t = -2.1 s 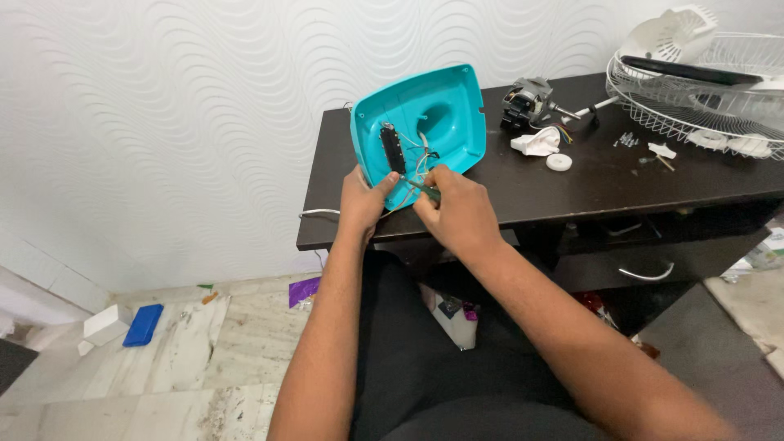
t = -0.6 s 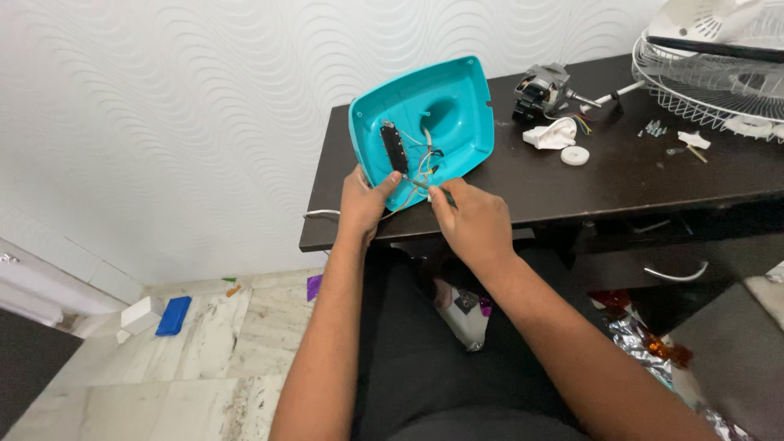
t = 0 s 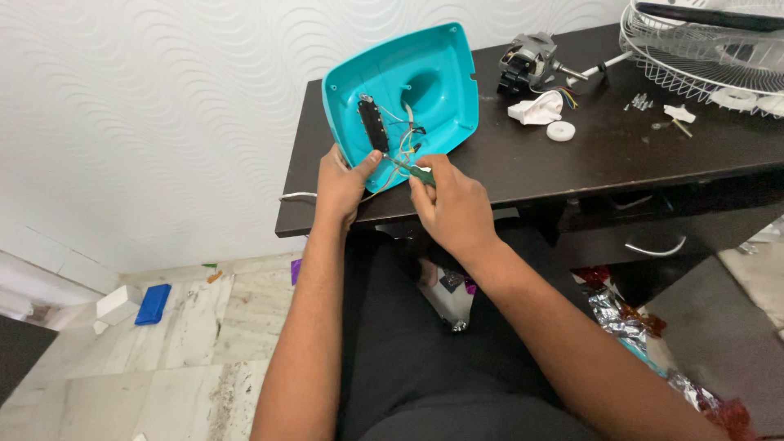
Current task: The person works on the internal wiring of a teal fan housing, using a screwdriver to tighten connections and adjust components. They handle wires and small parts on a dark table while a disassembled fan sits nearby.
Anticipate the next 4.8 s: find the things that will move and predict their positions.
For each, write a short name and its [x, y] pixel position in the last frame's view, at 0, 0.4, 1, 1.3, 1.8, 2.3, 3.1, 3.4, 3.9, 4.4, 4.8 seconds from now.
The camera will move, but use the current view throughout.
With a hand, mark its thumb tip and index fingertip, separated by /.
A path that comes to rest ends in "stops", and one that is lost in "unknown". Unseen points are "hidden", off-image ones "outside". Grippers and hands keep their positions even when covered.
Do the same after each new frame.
green-handled screwdriver: [414, 172] [414, 168] [415, 175] [414, 172] [402, 171] [400, 172] [400, 167] [409, 171] [434, 100] [437, 107] [430, 111]
left hand: [380, 154]/[372, 141] [379, 151]/[372, 139] [382, 153]/[373, 138] [383, 155]/[372, 139] [385, 159]/[371, 137] [382, 166]/[373, 134] [382, 166]/[376, 141] [378, 170]/[363, 138] [419, 197]/[415, 160] [531, 286]/[577, 266] [353, 52]/[321, 9]
right hand: [414, 181]/[424, 168] [412, 177]/[422, 166] [409, 179]/[416, 169] [405, 178]/[412, 169] [411, 187]/[404, 162] [403, 179]/[397, 165] [406, 170]/[398, 170] [410, 174]/[404, 157] [426, 107]/[433, 77] [432, 108]/[446, 90] [421, 111]/[429, 101]

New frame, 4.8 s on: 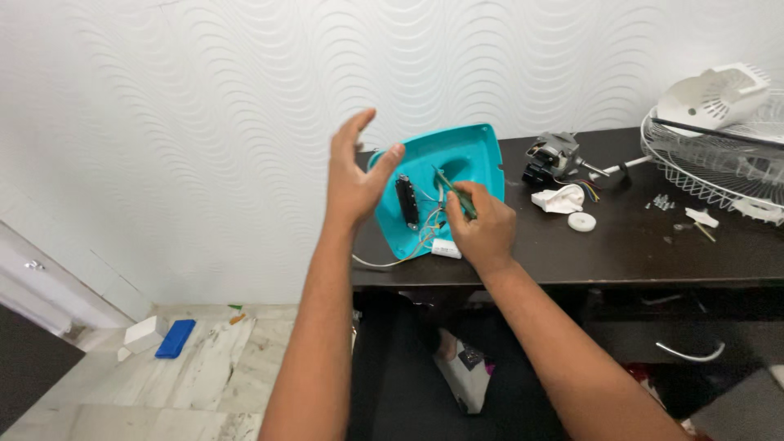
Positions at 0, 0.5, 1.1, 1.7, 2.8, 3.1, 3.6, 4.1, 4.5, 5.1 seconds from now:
green-handled screwdriver: [458, 195] [442, 205] [454, 224] [439, 265] [443, 254] [433, 243] [432, 254] [436, 252] [447, 256] [453, 271]
left hand: [397, 145]/[375, 111] [401, 179]/[398, 177] [389, 215]/[387, 211] [409, 234]/[408, 224] [420, 246]/[409, 227] [420, 244]/[409, 223] [419, 245]/[405, 224] [422, 244]/[404, 225] [425, 246]/[404, 226] [429, 247]/[406, 226]
right hand: [450, 194]/[458, 187] [434, 204]/[438, 192] [447, 229]/[447, 216] [430, 261]/[438, 250] [434, 258]/[433, 242] [426, 254]/[423, 239] [422, 256]/[436, 240] [433, 257]/[450, 245] [440, 261]/[456, 250] [447, 277]/[458, 262]

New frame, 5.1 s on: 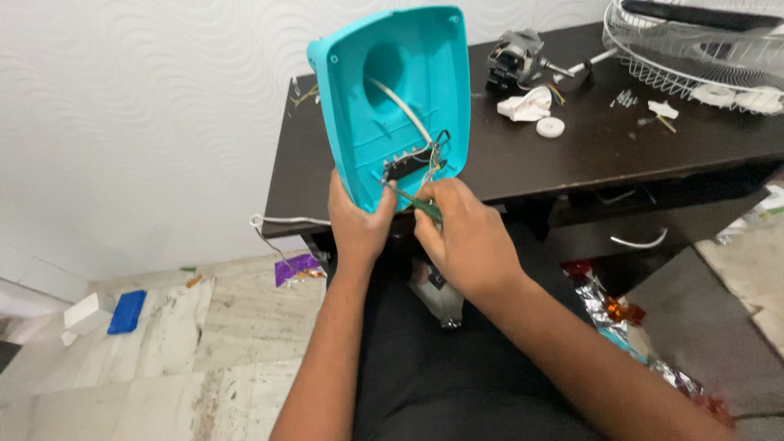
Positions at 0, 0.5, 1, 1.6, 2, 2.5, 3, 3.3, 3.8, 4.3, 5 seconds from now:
teal fan base housing: [396, 105] [392, 103] [395, 99] [399, 106] [399, 113] [400, 124] [399, 116] [399, 104] [399, 99] [407, 98] [436, 79]
green-handled screwdriver: [420, 203] [416, 202] [422, 201] [424, 204] [423, 206] [424, 208] [422, 205] [417, 207] [403, 194] [414, 195] [420, 176]
left hand: [390, 180]/[361, 158] [397, 178]/[362, 163] [399, 179]/[357, 156] [397, 179]/[355, 159] [399, 177]/[366, 161] [401, 179]/[367, 158] [398, 178]/[366, 155] [395, 180]/[365, 158] [393, 176]/[367, 160] [396, 175]/[366, 155] [407, 160]/[383, 129]
right hand: [415, 212]/[425, 193] [415, 212]/[425, 194] [422, 213]/[433, 198] [421, 213]/[433, 204] [420, 216]/[433, 202] [418, 213]/[430, 201] [419, 211]/[433, 200] [412, 215]/[422, 205] [410, 216]/[408, 192] [415, 200]/[410, 190] [426, 180]/[411, 188]

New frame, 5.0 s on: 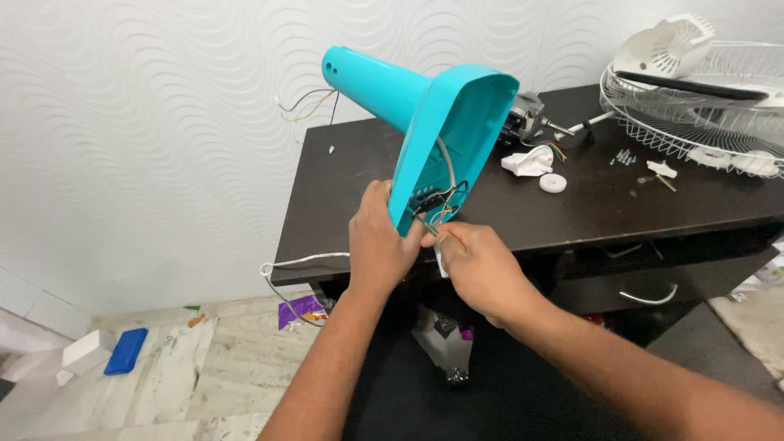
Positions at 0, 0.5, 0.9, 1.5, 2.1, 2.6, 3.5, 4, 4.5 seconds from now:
teal fan base housing: [448, 145] [434, 135] [401, 163] [395, 160] [387, 174] stops
green-handled screwdriver: [432, 230] [459, 219] [500, 143] [463, 170] [456, 187] stops
white cylindrical capacitor: [442, 261] [442, 261] [442, 261] [385, 272] [413, 207] [412, 213] [381, 149] [384, 133] [380, 145]
left hand: [420, 215]/[398, 188] [396, 189]/[383, 155] [350, 159]/[339, 108] [394, 280]/[370, 255] [416, 217]/[419, 179] [414, 223]/[404, 179] [375, 162]/[367, 126] [385, 138]/[381, 112] [379, 153]/[377, 132]
right hand: [438, 235]/[423, 241] [460, 225]/[462, 222] [483, 141]/[494, 133] [459, 177]/[469, 178] [453, 192]/[461, 191] stops

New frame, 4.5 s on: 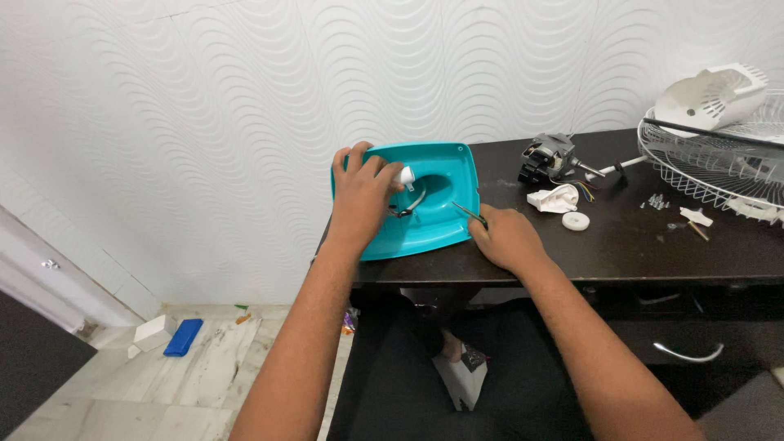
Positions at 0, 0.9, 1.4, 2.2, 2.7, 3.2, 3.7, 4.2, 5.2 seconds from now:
green-handled screwdriver: [475, 217] [478, 214] [495, 193] [506, 227] stops
right hand: [472, 221]/[479, 223] [473, 216]/[486, 226] [489, 196]/[497, 210] [509, 212]/[516, 213] [656, 199]/[659, 194] [703, 198]/[696, 190] [676, 206]/[674, 196] [671, 205]/[672, 198] [676, 208]/[666, 201]

